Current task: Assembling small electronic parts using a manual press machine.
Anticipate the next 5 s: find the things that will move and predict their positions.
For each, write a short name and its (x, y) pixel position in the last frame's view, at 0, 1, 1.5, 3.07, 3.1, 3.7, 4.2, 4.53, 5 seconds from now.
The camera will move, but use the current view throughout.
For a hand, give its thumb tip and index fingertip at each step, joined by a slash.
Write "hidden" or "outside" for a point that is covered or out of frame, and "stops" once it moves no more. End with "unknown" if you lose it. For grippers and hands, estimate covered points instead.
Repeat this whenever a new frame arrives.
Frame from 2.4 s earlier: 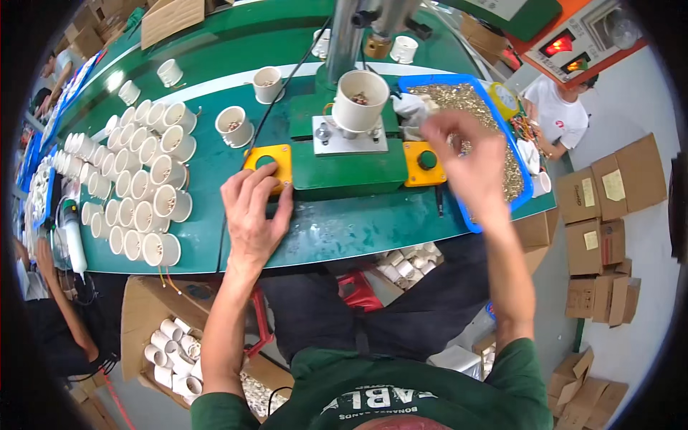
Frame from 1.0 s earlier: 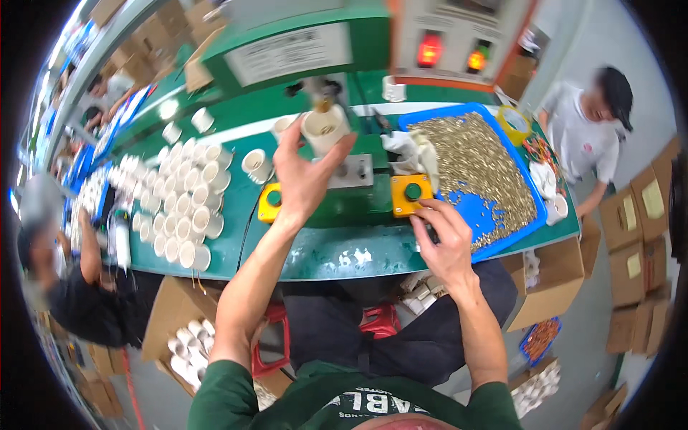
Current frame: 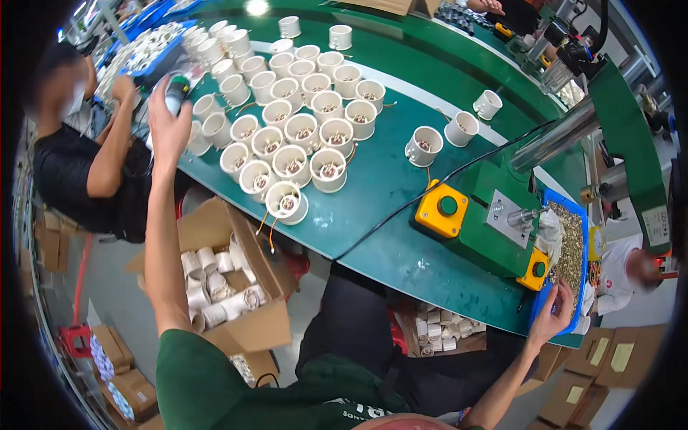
white plastic lamp socket: (341, 38) (341, 38) (362, 21) (388, 165) (386, 168) (405, 163) stops
white plastic lamp socket: hidden hidden hidden hidden hidden (471, 152) (558, 312) (566, 315) (557, 241)
left hand: (183, 102)/(167, 76) (342, 22)/(314, 20) (370, 35)/(360, 10) (364, 180)/(370, 152) (366, 178)/(372, 152) (424, 108)/(414, 92) (529, 262)/(519, 246) (525, 285)/(522, 249) (519, 195)/(512, 155)
right hand: (555, 287)/(558, 284) (543, 295)/(548, 291) (543, 287)/(546, 285) (527, 298)/(531, 289) (526, 298)/(532, 288) (526, 304)/(536, 291) (498, 336)/(539, 318) (489, 337)/(507, 333) (515, 322)/(540, 314)

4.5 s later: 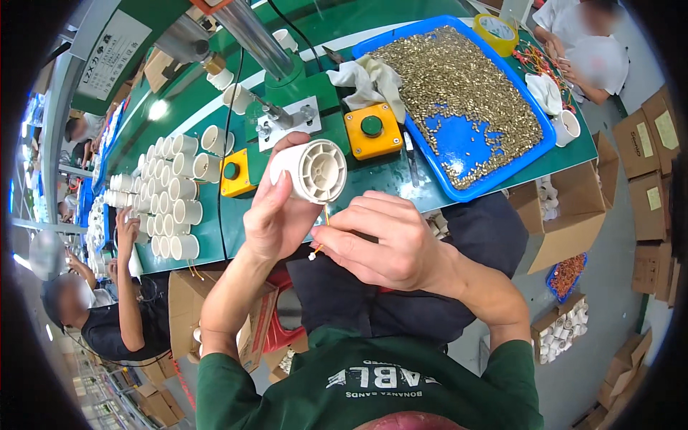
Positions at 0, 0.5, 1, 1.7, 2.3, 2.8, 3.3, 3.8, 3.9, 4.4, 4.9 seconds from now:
white plastic lamp socket: (308, 171) (223, 128) (232, 94) (238, 87) (258, 99) stops
left hand: (276, 178)/(303, 135) (187, 142)/(212, 100) (201, 91)/(225, 75) (202, 85)/(218, 64) (270, 123)/(255, 93) (240, 185)/(230, 171) (235, 183)/(219, 171) (244, 188)/(232, 176) (248, 188)/(236, 176) (253, 189)/(242, 177) (258, 189)/(248, 178)
right hand: (328, 247)/(322, 234) (356, 209)/(326, 188) (372, 190)/(368, 175) (371, 195)/(371, 179) (372, 175)/(371, 158) (375, 174)/(369, 140) (440, 127)/(434, 113) (444, 130)/(445, 126) (451, 125)/(452, 122) (452, 137)/(450, 130) (391, 80)/(394, 74)

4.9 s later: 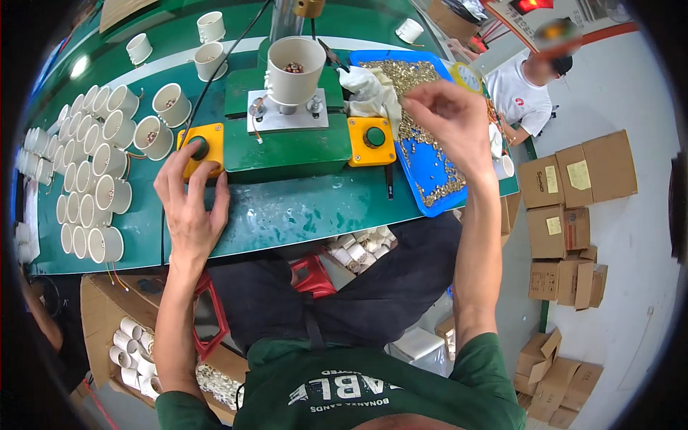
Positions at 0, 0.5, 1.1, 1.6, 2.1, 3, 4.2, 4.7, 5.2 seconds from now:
white plastic lamp socket: (139, 48) (139, 48) (139, 48) (139, 48) (139, 48) (139, 48) (97, 74) (209, 72) (276, 51)
left hand: (215, 179)/(211, 163) (221, 180)/(216, 165) (223, 180)/(211, 163) (212, 175)/(196, 146) (273, 87)/(254, 58) (31, 226)/(26, 232) (102, 68)/(92, 60) (174, 63)/(200, 41) (238, 31)/(255, 18)
right hand: (408, 104)/(408, 99) (318, 56)/(324, 47) (349, 69)/(355, 55) (366, 161)/(378, 140) (396, 162)/(407, 150) (420, 172)/(415, 159) (427, 161)/(428, 157) (359, 192)/(352, 162) (385, 187)/(385, 169)

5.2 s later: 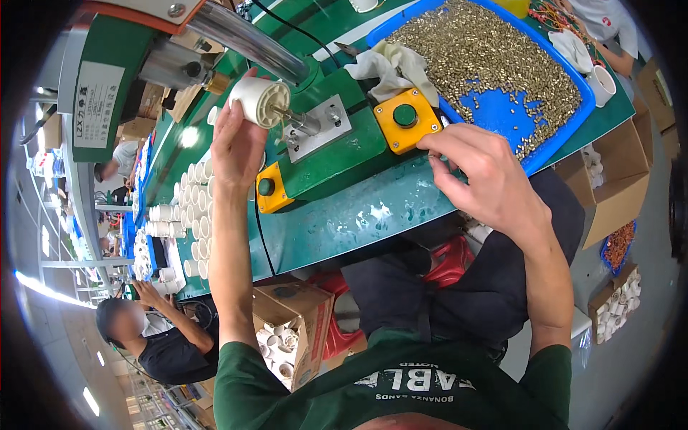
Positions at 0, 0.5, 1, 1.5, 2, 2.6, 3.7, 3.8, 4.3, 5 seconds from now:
white plastic lamp socket: (260, 102) (255, 102) (252, 97) (258, 96) (278, 111) stops
left hand: (234, 103)/(254, 74) (252, 108)/(239, 71) (223, 94)/(251, 73) (221, 93)/(244, 76) (270, 174)/(253, 159) (289, 195)/(267, 186) (296, 195)/(276, 184) (297, 194)/(276, 183) (297, 194)/(277, 184) (295, 194)/(278, 190)
right hand: (440, 164)/(431, 145) (439, 163)/(429, 143) (434, 157)/(423, 133) (434, 154)/(426, 131) (430, 155)/(422, 125) (437, 137)/(422, 111) (275, 90)/(288, 81) (256, 89)/(257, 69) (285, 94)/(278, 77) (419, 128)/(414, 118)

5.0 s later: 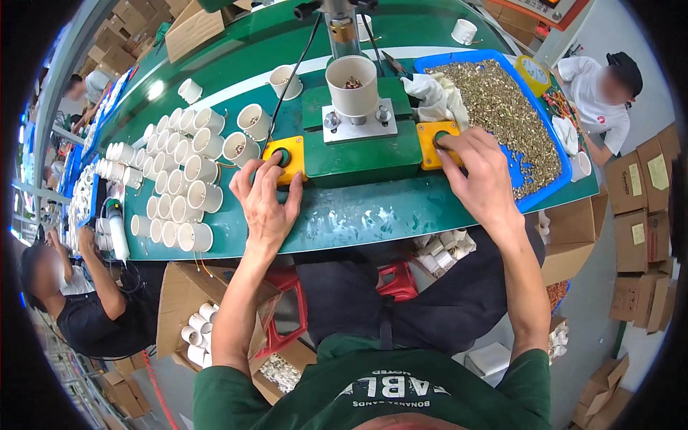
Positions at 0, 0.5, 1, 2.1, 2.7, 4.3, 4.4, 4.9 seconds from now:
white plastic lamp socket: (189, 90) (189, 90) (189, 90) (189, 90) (177, 102) (354, 66) stops
left hand: (294, 176)/(282, 166) (301, 151)/(279, 145) (362, 95)/(333, 73) (138, 186)/(128, 201) (174, 99)/(163, 91) (293, 44)/(303, 41) (288, 42)/(304, 44) (294, 43)/(305, 47)
right hand: (446, 154)/(447, 145) (438, 162)/(443, 145) (446, 167)/(450, 152) (460, 162)/(460, 150) (456, 171)/(461, 159) (444, 182)/(448, 169) stops

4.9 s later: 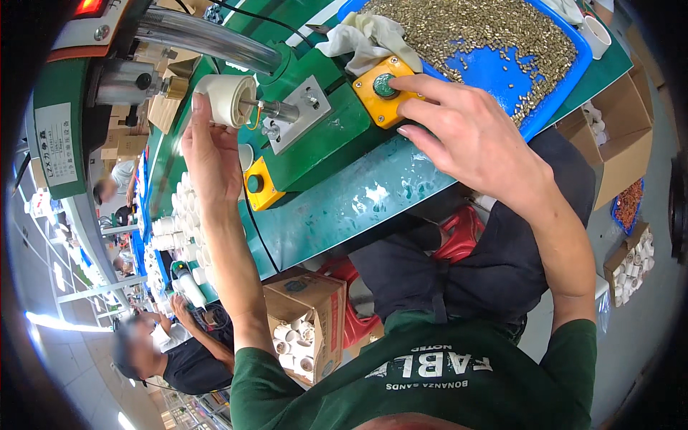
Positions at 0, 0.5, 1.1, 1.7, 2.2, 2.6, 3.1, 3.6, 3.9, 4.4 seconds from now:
white plastic lamp socket: (226, 100) (245, 102) stops
left hand: (193, 99)/(216, 85) (278, 115)/(254, 92) (275, 188)/(255, 181) (275, 191)/(250, 184) (282, 189)/(258, 182) (290, 187)/(262, 181) (297, 184)/(270, 179) (298, 184)/(272, 177) (295, 186)/(273, 182) (287, 188)/(260, 180)
right hand: (414, 133)/(413, 114) (414, 134)/(411, 117) (418, 137)/(402, 107) (475, 66)/(471, 55) (474, 65)/(476, 59) (301, 28)/(303, 17) (266, 75)/(254, 57) (265, 73)/(251, 53) (396, 88)/(390, 77) (399, 107)/(399, 89)

